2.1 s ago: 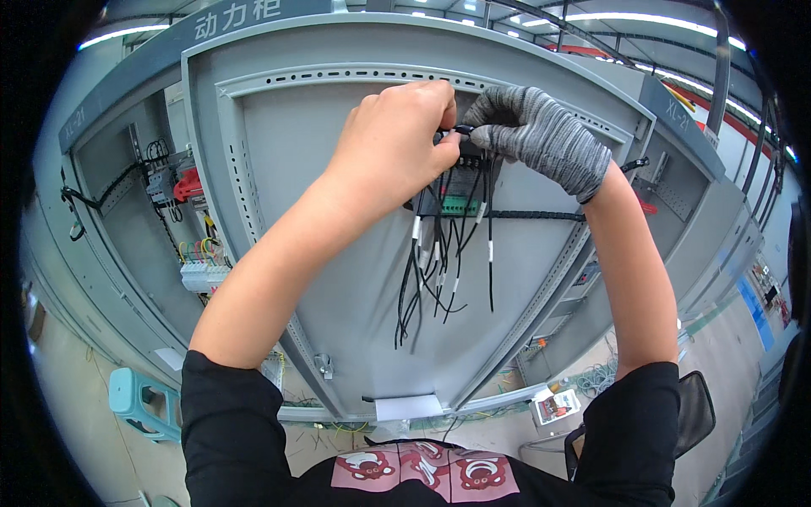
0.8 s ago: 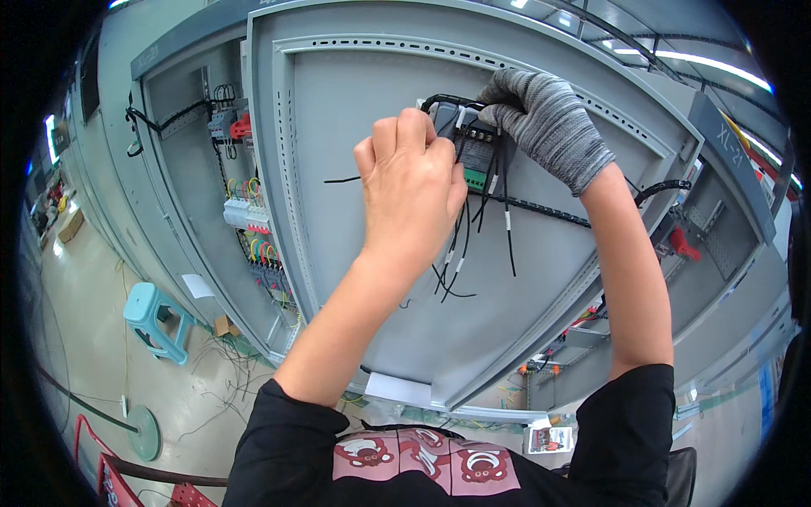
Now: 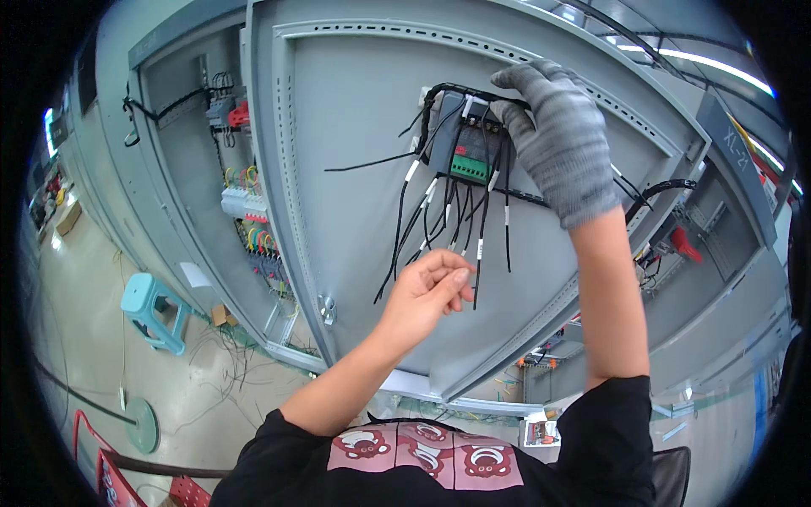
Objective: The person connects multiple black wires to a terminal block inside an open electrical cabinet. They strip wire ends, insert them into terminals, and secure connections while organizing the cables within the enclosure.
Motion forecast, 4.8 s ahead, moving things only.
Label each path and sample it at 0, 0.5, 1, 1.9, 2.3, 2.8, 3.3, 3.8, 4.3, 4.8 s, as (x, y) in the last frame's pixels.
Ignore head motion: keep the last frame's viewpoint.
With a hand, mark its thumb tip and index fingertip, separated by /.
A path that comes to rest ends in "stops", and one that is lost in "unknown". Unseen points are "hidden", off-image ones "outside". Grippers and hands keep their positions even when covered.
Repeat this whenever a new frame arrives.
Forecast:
left hand: (461, 274)/(470, 263) (464, 297)/(474, 308) (450, 287)/(450, 296) (452, 208)/(463, 228) (453, 235)/(463, 228) (403, 119)/(422, 110) (474, 96)/(485, 95) (474, 98)/(486, 93) (478, 103)/(483, 98) (473, 98)/(483, 96)
right hand: (508, 99)/(506, 78) (469, 273)/(472, 279) (490, 124)/(509, 142) (486, 124)/(501, 140) (522, 188)/(520, 183) (475, 139)/(494, 143) (488, 130)/(505, 133) (494, 143)/(504, 146) (497, 149)/(506, 148) (500, 154)/(510, 147)

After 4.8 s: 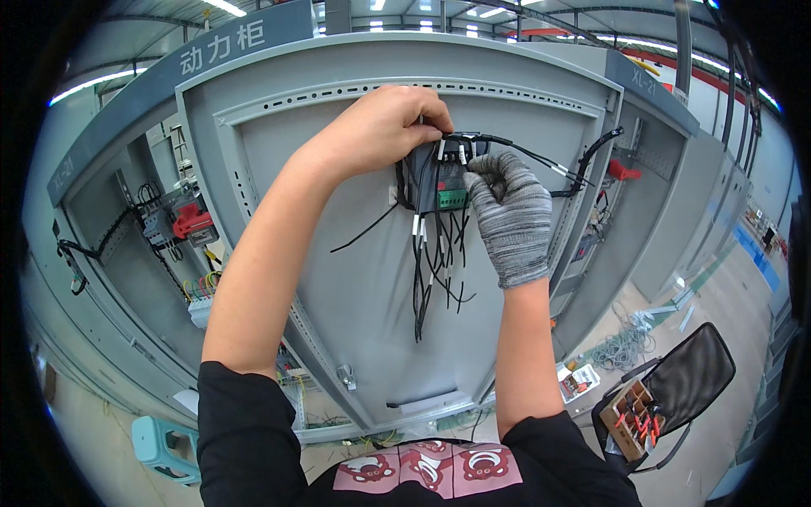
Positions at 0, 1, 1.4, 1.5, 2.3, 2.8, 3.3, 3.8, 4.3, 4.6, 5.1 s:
left hand: (435, 134)/(442, 129) (441, 134)/(452, 128) (448, 136)/(453, 128) (449, 136)/(452, 128) (432, 141)/(440, 130) (416, 143)/(418, 133) (442, 135)/(445, 127) (444, 134)/(444, 125) (457, 138)/(441, 132) (459, 139)/(441, 133) (457, 139)/(453, 128)
right hand: (472, 176)/(478, 166) (491, 176)/(489, 169) (473, 154)/(469, 154) (470, 149)/(469, 152) (467, 139)/(463, 137) (460, 143)/(458, 146) (471, 146)/(465, 142) (468, 145)/(463, 142) (465, 147)/(460, 142) (469, 144)/(462, 141) (473, 150)/(466, 144)

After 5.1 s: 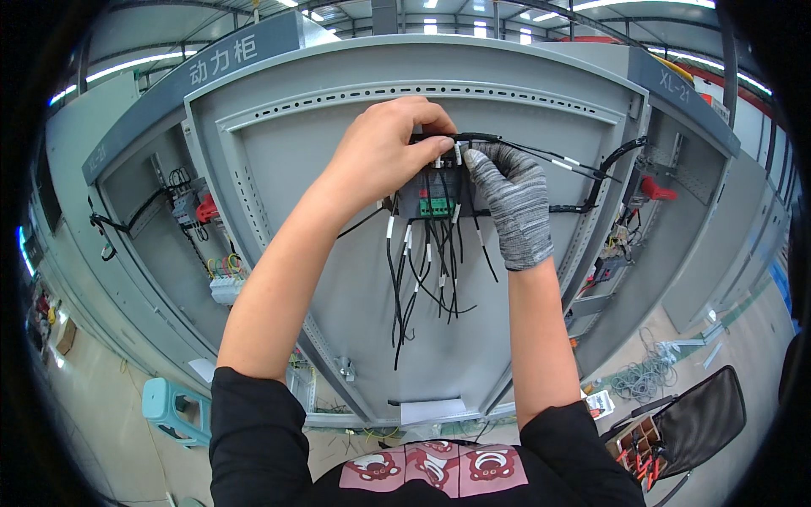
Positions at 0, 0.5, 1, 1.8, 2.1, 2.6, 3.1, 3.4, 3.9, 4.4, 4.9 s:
bundle of black wires with white labels: (438, 176) (441, 175) (442, 180) (430, 186) (429, 185) (431, 187) (435, 188) (440, 190) (445, 199) stops
left hand: (446, 144)/(444, 133) (445, 140)/(446, 135) (464, 151)/(460, 144) (464, 160)/(459, 159) (462, 158)/(457, 159) (464, 165)/(457, 160) (465, 166)/(461, 159) (469, 165)/(464, 158) (480, 156)/(475, 151) (478, 157)/(477, 149) (476, 158)/(471, 151)
right hand: (466, 156)/(461, 149) (493, 156)/(483, 146) (492, 159)/(492, 137) (494, 166)/(486, 150) (493, 165)/(485, 150) (490, 172)/(491, 190) (494, 180)/(507, 178) (499, 180)/(515, 170) (511, 161)/(518, 148) (506, 170)/(514, 152) (490, 169)/(501, 159)

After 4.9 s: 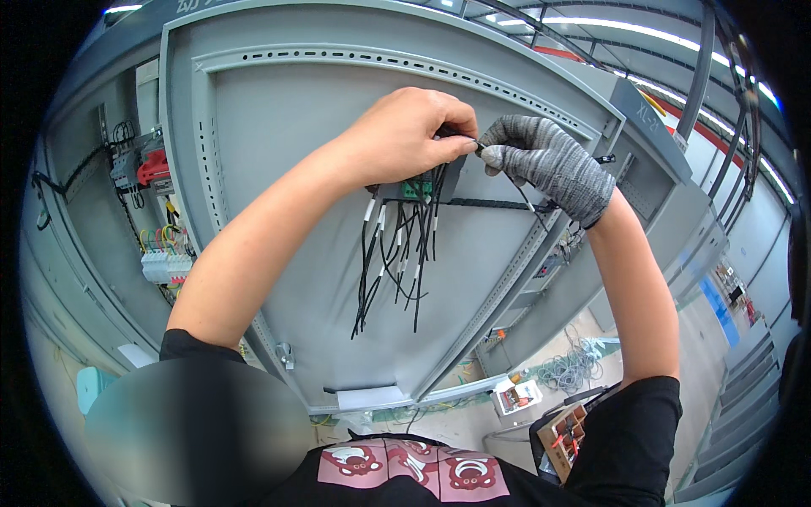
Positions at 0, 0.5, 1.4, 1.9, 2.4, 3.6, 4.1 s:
bundle of black wires with white labels: (424, 185) (425, 184) (427, 185) (428, 177) (429, 174) (424, 164) (439, 147)
left hand: (469, 147)/(462, 139) (468, 137)/(464, 130) (469, 138)/(464, 131) (468, 144)/(459, 139) (468, 144)/(461, 137) (390, 212)/(387, 185) (441, 179)/(432, 154)
right hand: (482, 160)/(486, 152) (499, 151)/(498, 134) (487, 156)/(490, 143) (471, 144)/(472, 124) (494, 131)/(497, 120) (462, 138)/(470, 147) (460, 139)/(467, 141)

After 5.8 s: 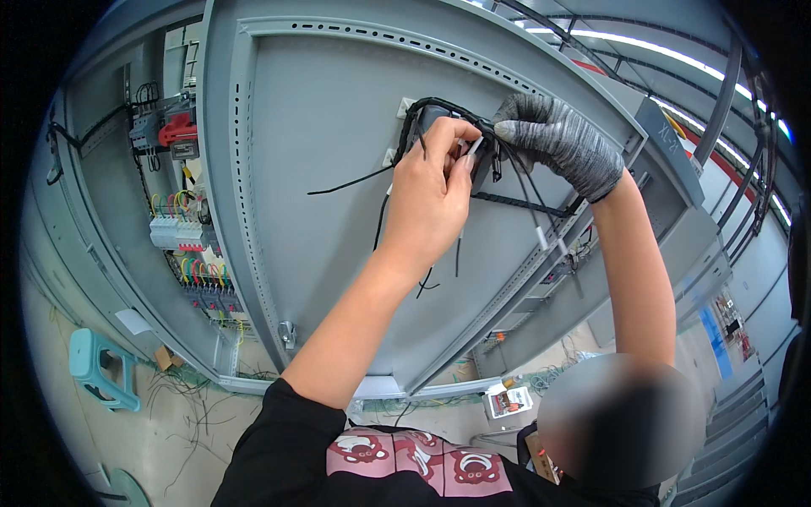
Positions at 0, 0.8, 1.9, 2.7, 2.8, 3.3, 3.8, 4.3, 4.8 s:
left hand: (465, 158)/(472, 137) (472, 157)/(477, 140) (469, 154)/(478, 140) (469, 160)/(466, 144) (470, 160)/(465, 144) (466, 162)/(464, 150) (472, 167)/(459, 145) (457, 159)/(462, 142) (444, 163)/(449, 149)
right hand: (500, 131)/(497, 134) (495, 117)/(491, 96) (496, 138)/(497, 136) (502, 142)/(488, 131) (507, 142)/(491, 131) (472, 135)/(483, 145) (466, 127)/(480, 144) (468, 118)/(473, 139) (470, 115)/(476, 142)

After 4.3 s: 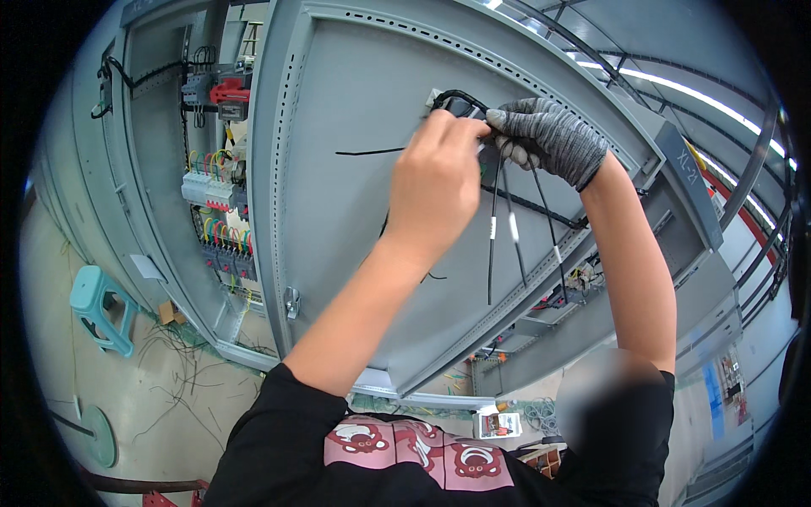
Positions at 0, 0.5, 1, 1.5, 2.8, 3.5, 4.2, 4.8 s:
bundle of black wires with white labels: (489, 137) (480, 138) (488, 134) (482, 137) (477, 146) (464, 154) (477, 146) (469, 149)
left hand: (473, 146)/(479, 131) (461, 150)/(468, 138) (477, 155)/(477, 137) (459, 147)/(469, 134) (497, 112)/(497, 106) (494, 110)/(488, 105) (491, 112)/(493, 105) (351, 120)/(363, 108)
right hand: (489, 114)/(493, 135) (491, 111)/(495, 137) (499, 121)/(495, 139) (498, 121)/(485, 117) (505, 135)/(511, 128) (487, 143)/(491, 140) (505, 173)/(513, 164) (488, 249)/(480, 234)

